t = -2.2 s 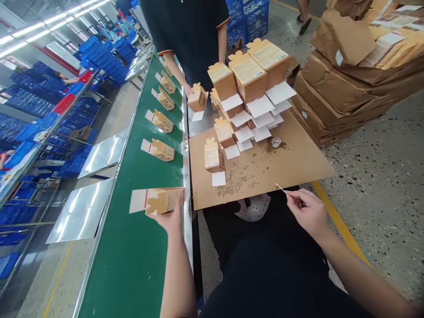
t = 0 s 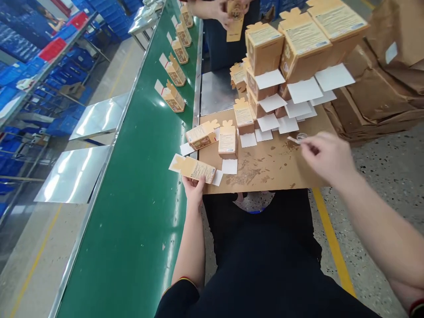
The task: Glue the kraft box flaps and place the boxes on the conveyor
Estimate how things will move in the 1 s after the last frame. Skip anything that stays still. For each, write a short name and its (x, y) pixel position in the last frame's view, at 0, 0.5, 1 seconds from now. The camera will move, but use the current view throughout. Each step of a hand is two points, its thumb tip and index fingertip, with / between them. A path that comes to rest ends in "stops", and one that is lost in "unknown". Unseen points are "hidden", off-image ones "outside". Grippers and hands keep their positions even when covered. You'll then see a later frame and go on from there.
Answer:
kraft box with white flaps: (195, 169) (201, 170) (206, 171)
thin glue applicator stick: (295, 141) (226, 179) (250, 191)
left hand: (203, 175)/(189, 167) (209, 177)/(193, 169) (220, 180)/(202, 171)
right hand: (293, 147)/(289, 150) (230, 180)/(230, 187) (259, 193)/(252, 197)

